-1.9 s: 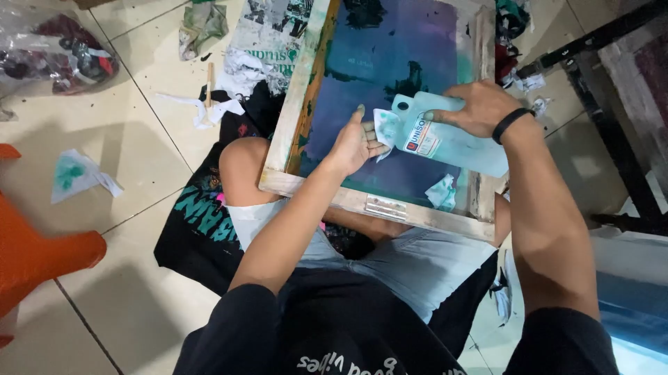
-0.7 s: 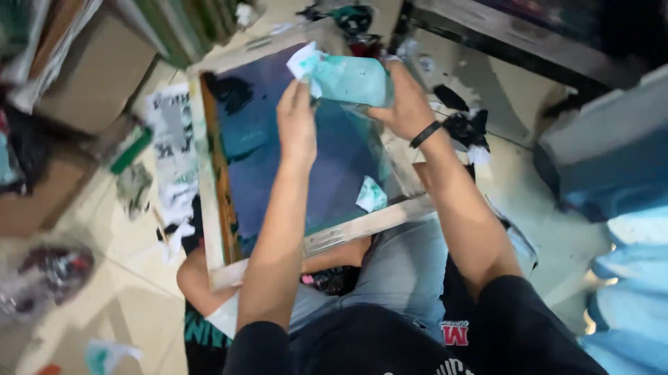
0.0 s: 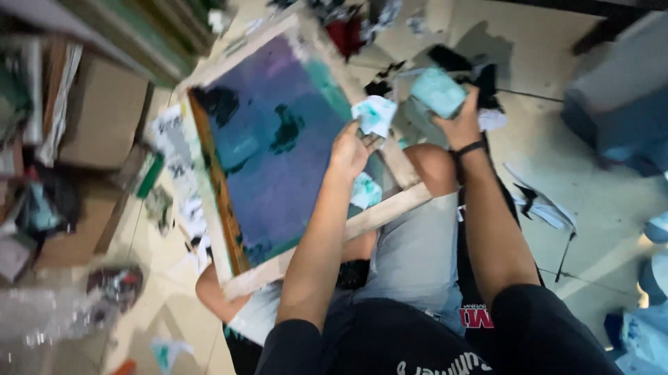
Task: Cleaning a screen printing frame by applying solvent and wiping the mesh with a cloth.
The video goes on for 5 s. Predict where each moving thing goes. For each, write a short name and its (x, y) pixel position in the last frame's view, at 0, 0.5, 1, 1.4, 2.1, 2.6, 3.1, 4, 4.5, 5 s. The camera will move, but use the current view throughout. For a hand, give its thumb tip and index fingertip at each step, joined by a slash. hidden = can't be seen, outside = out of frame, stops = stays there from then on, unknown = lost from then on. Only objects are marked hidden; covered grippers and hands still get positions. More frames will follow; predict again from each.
white cloth with green stains: (375, 115) (338, 207) (366, 173) (389, 151) (357, 156) (321, 164) (324, 158) (338, 186) (349, 179) (343, 183)
crumpled teal-stained rag: (365, 192) (365, 192) (365, 192) (372, 203) (250, 251) stops
left hand: (358, 119)/(361, 115) (327, 208)/(337, 194) (326, 193)/(324, 178) (364, 199)/(375, 183) (287, 206)/(286, 188) (319, 182)/(315, 165) (319, 198)/(328, 175) (320, 192)/(326, 182) (307, 190)/(314, 180) (307, 192)/(311, 179)
right hand: (430, 114)/(457, 84) (351, 200)/(337, 186) (368, 166)/(368, 164) (401, 140)/(401, 140) (363, 154)/(359, 147) (329, 157)/(326, 151) (333, 152)/(328, 155) (346, 185)/(344, 187) (364, 175)/(352, 165) (347, 181)/(346, 175)

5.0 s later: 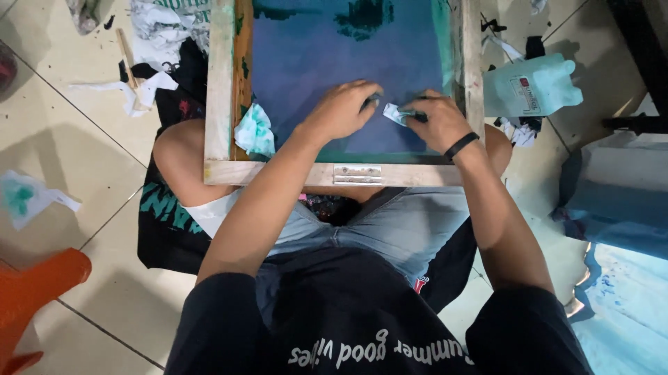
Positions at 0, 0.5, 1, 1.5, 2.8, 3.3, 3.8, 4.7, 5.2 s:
white cloth with green stains: (397, 114) (400, 67) (387, 133) (392, 144) (394, 36) (390, 47) (381, 102) (363, 146) (414, 143)
left hand: (374, 102)/(380, 89) (379, 111)/(381, 109) (378, 108)/(385, 99) (375, 102)/(382, 96) (360, 91)/(368, 66) (370, 98)/(381, 74) (362, 97)/(375, 74) (377, 115)/(389, 91) (367, 100)/(374, 82)
right hand: (406, 114)/(403, 106) (417, 74)/(411, 72) (406, 136)/(391, 134) (402, 147)/(396, 148) (406, 38)/(398, 37) (402, 53)/(400, 50) (392, 109)/(385, 102) (371, 154)/(361, 142) (428, 149)/(415, 139)

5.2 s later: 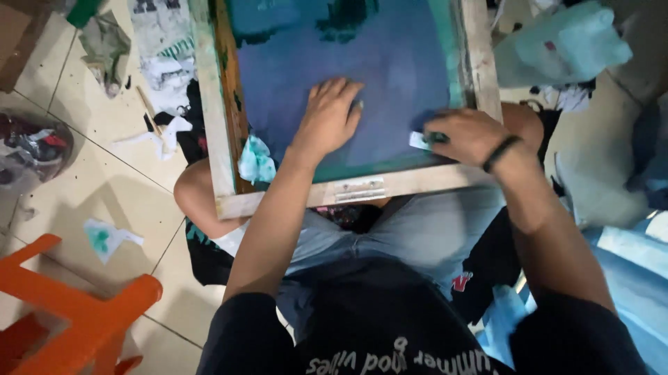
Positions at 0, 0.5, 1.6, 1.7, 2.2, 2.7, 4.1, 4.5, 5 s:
white cloth with green stains: (421, 140) (428, 130) (367, 153) (381, 123) (352, 158) (411, 11) (411, 8) (405, 100) (405, 121)
left hand: (356, 108)/(362, 87) (362, 109)/(370, 88) (359, 107)/(369, 87) (357, 107)/(366, 87) (353, 104)/(359, 85) (357, 109)/(366, 94) (367, 114)/(375, 105) (382, 119)/(389, 106) (372, 117)/(376, 103)
right hand: (437, 144)/(422, 134) (443, 141)/(433, 129) (381, 160)/(374, 157) (389, 129)/(388, 123) (365, 163)/(357, 159) (418, 10)/(419, 17) (420, 8)/(420, 17) (417, 102)/(418, 102) (414, 123)/(409, 123)

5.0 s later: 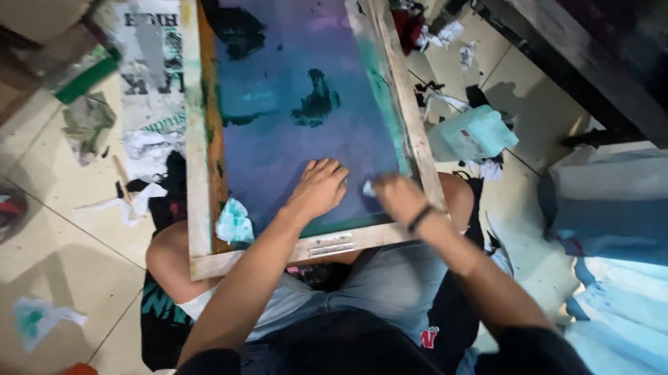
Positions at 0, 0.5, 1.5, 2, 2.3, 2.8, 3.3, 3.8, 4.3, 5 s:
white cloth with green stains: (369, 189) (364, 131) (369, 176) (346, 71) (360, 191) (338, 119) (334, 123) (330, 154) (324, 163) (321, 159)
left hand: (343, 185)/(346, 174) (344, 182)/(346, 177) (348, 182)/(348, 179) (333, 169)/(338, 161) (342, 181)/(347, 172) (316, 160)/(320, 152) (306, 148)/(308, 140) (317, 154)/(318, 140) (311, 156)/(313, 151) (309, 156)/(309, 154)
right hand: (377, 191)/(373, 191) (371, 132)/(374, 136) (378, 179)/(376, 182) (357, 69)/(354, 74) (368, 196)/(365, 194) (346, 124)/(343, 120) (337, 123)/(332, 111) (335, 147)/(327, 139) (334, 150)/(328, 151) (331, 154)/(324, 146)

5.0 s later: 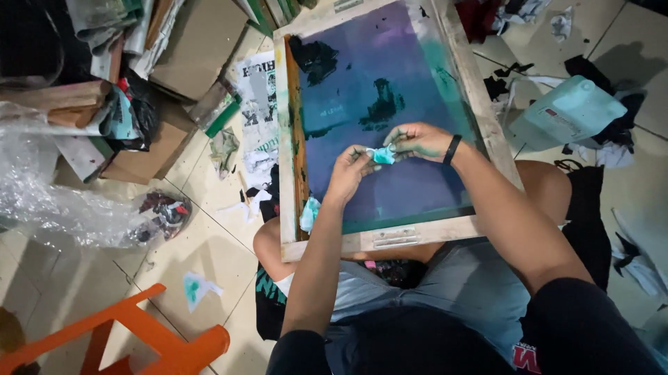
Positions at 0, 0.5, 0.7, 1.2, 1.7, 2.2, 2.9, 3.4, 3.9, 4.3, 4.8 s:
white cloth with green stains: (382, 154) (376, 152) (376, 150) (377, 150) (382, 145) (383, 146) (437, 145) (434, 148) (432, 146) (431, 121) (430, 113)
left hand: (371, 153)/(372, 150) (363, 150)/(364, 150) (365, 149)/(364, 149) (366, 149)/(366, 150) (368, 149)/(370, 150) (363, 147)/(367, 144) (391, 166)/(396, 160) (391, 166)/(396, 162) (391, 167)/(397, 161) (393, 167)/(400, 163) (405, 173)/(412, 163)
right hand: (392, 149)/(385, 142) (394, 146)/(388, 140) (392, 151)/(386, 141) (387, 154)/(383, 146) (394, 141)/(390, 137) (398, 143)/(393, 137) (442, 157)/(439, 153) (438, 154)/(432, 147) (432, 162)/(427, 150) (410, 152)/(431, 125) (406, 145)/(429, 118)

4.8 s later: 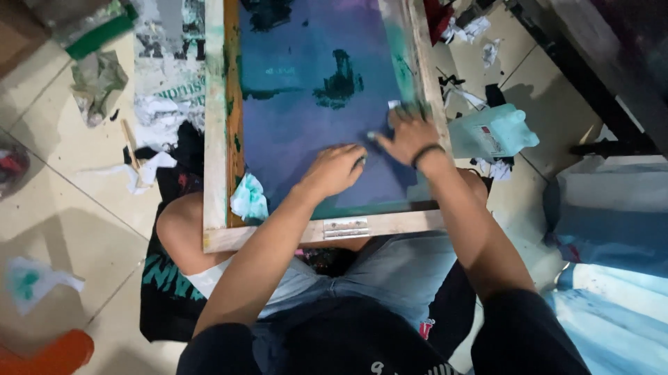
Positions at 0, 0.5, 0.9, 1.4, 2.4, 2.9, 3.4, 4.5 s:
white cloth with green stains: (395, 106) (394, 89) (391, 93) (398, 133) (389, 118) (384, 94) (389, 88) (412, 96)
left hand: (362, 163)/(367, 154) (354, 154)/(354, 136) (363, 157)/(363, 133) (365, 159)/(364, 131) (352, 159)/(346, 136) (349, 157)/(339, 136) (349, 156)/(339, 134) (359, 163)/(361, 137)
right hand: (367, 134)/(388, 111) (375, 106)/(389, 92) (373, 115)/(385, 96) (378, 160)/(390, 137) (367, 138)/(381, 124) (361, 106)/(375, 97) (366, 96)/(381, 91) (387, 117)/(389, 111)

